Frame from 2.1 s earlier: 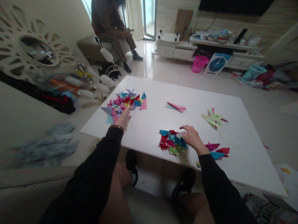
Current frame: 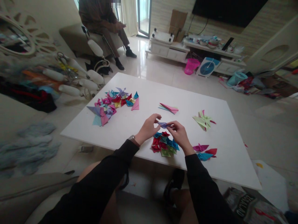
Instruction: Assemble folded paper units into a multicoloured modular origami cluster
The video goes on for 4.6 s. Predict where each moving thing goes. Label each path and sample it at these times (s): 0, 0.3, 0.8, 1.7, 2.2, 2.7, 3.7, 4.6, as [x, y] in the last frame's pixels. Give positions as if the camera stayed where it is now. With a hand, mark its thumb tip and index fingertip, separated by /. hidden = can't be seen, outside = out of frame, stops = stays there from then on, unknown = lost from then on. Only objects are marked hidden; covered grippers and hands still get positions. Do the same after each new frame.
small purple origami unit: [163, 125] [164, 123] [164, 124] [168, 124] [170, 124] [172, 122] [170, 122] [171, 133]
left hand: [159, 125]/[162, 120] [161, 122]/[161, 119] [165, 124]/[163, 122] [169, 128]/[166, 123] [170, 127]/[166, 124] [173, 128]/[166, 123] [171, 125]/[166, 124] [166, 124]/[165, 122]
right hand: [168, 127]/[167, 126] [167, 125]/[167, 126] [165, 127]/[166, 128] [169, 126]/[168, 126] [170, 126]/[169, 127] [171, 125]/[170, 127] [171, 125]/[171, 125] [174, 134]/[173, 136]

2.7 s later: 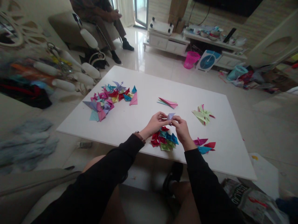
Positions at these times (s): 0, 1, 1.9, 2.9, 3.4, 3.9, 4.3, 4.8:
small purple origami unit: [171, 116] [169, 117] [170, 128] stops
shiny blue origami unit: [127, 98] [127, 98] [127, 98] [127, 98] [127, 98] [132, 97] [171, 116] [170, 121]
left hand: [172, 122]/[166, 117] [171, 119]/[165, 119] [165, 118]/[164, 116] [149, 112]/[150, 111] [136, 105]/[135, 103] [138, 103]/[137, 102] [168, 122]/[163, 123] [163, 125]/[167, 124]
right hand: [171, 120]/[169, 121] [170, 119]/[170, 120] [173, 129]/[172, 130] [172, 128]/[172, 128] [176, 126]/[175, 127] [178, 126]/[176, 127] [179, 123]/[176, 123] [174, 121]/[172, 118]

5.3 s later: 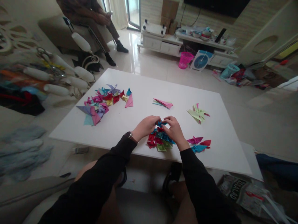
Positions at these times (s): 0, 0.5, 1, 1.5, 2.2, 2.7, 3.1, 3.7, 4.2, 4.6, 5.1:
shiny blue origami unit: [161, 123] [160, 122] [153, 123] [156, 126] [153, 126] stops
shiny magenta origami unit: hidden hidden hidden [104, 105] [104, 105] [120, 109] [136, 114] [160, 120] [162, 123] [161, 127] [159, 129]
left hand: [155, 126]/[161, 125] [158, 123]/[158, 125] [149, 122]/[149, 124] [154, 125]/[155, 125] [121, 110]/[116, 105] unknown
right hand: [163, 125]/[161, 124] [164, 123]/[162, 120] [167, 123]/[165, 122] [168, 122]/[165, 122] [169, 124]/[166, 124] [168, 123]/[166, 124] [167, 124]/[165, 124] [166, 118]/[165, 118] [165, 124]/[164, 124] [164, 127]/[163, 128] [161, 129]/[161, 130]

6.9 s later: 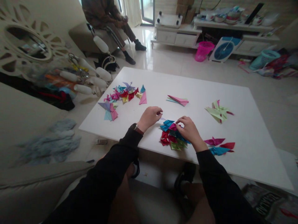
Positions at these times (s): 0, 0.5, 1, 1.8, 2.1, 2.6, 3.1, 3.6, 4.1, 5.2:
lavender paper crane: [162, 118] [171, 124] [172, 122] [175, 121] [174, 122] [175, 123] [174, 123] [174, 123] [177, 120] [222, 138]
left hand: [161, 114]/[163, 114] [171, 115]/[171, 116] [167, 111]/[167, 111] [175, 118]/[173, 119] [175, 118]/[172, 118] [174, 118]/[172, 119] [174, 118]/[173, 118] [175, 118]/[173, 118] [174, 116]/[173, 113] [174, 117]/[173, 113]
right hand: [177, 124]/[176, 126] [178, 117]/[174, 121] [176, 120]/[178, 123] [174, 121]/[176, 121] [175, 121]/[176, 121] [178, 120]/[178, 120] [178, 119]/[178, 120] [178, 119]/[177, 120] [181, 119]/[180, 119] [228, 138]/[230, 140]

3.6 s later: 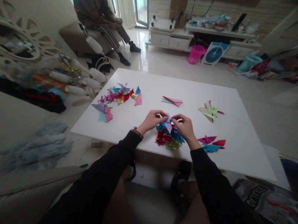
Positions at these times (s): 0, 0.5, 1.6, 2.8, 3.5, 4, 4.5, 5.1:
lavender paper crane: [168, 123] [171, 119] [213, 136] stops
shiny red origami unit: [126, 97] [126, 97] [126, 97] [126, 97] [126, 97] [127, 96] [157, 105] [178, 120]
left hand: [169, 118]/[168, 118] [168, 116]/[167, 113] [168, 117]/[168, 113] [151, 111]/[151, 109] [132, 101]/[130, 99] [132, 101]/[132, 101] [152, 110]/[153, 110] [168, 121]/[173, 121]
right hand: [172, 119]/[172, 120] [175, 118]/[174, 119] [219, 136]/[221, 138] [183, 118]/[182, 119] [181, 119]/[180, 121] [180, 120]/[179, 122] [182, 120]/[180, 121] [187, 125]/[185, 118]

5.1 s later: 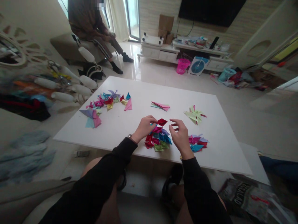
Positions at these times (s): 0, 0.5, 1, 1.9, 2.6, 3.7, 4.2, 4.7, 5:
shiny red origami unit: [162, 122] [161, 124] [163, 126] [167, 135] [165, 136] stops
shiny gold origami unit: [109, 107] [109, 107] [109, 107] [109, 107] [109, 107] [109, 107] [109, 108] [132, 112] [153, 115]
left hand: [155, 123]/[159, 123] [155, 124]/[160, 126] [158, 127]/[162, 128] [152, 120]/[157, 119] [153, 120]/[157, 119] [124, 114]/[118, 109] [117, 110]/[111, 106] unknown
right hand: [170, 126]/[169, 120] [165, 127]/[162, 125] [164, 126]/[163, 127] [169, 135]/[168, 136] [166, 131]/[167, 133] [167, 128]/[168, 131] stops

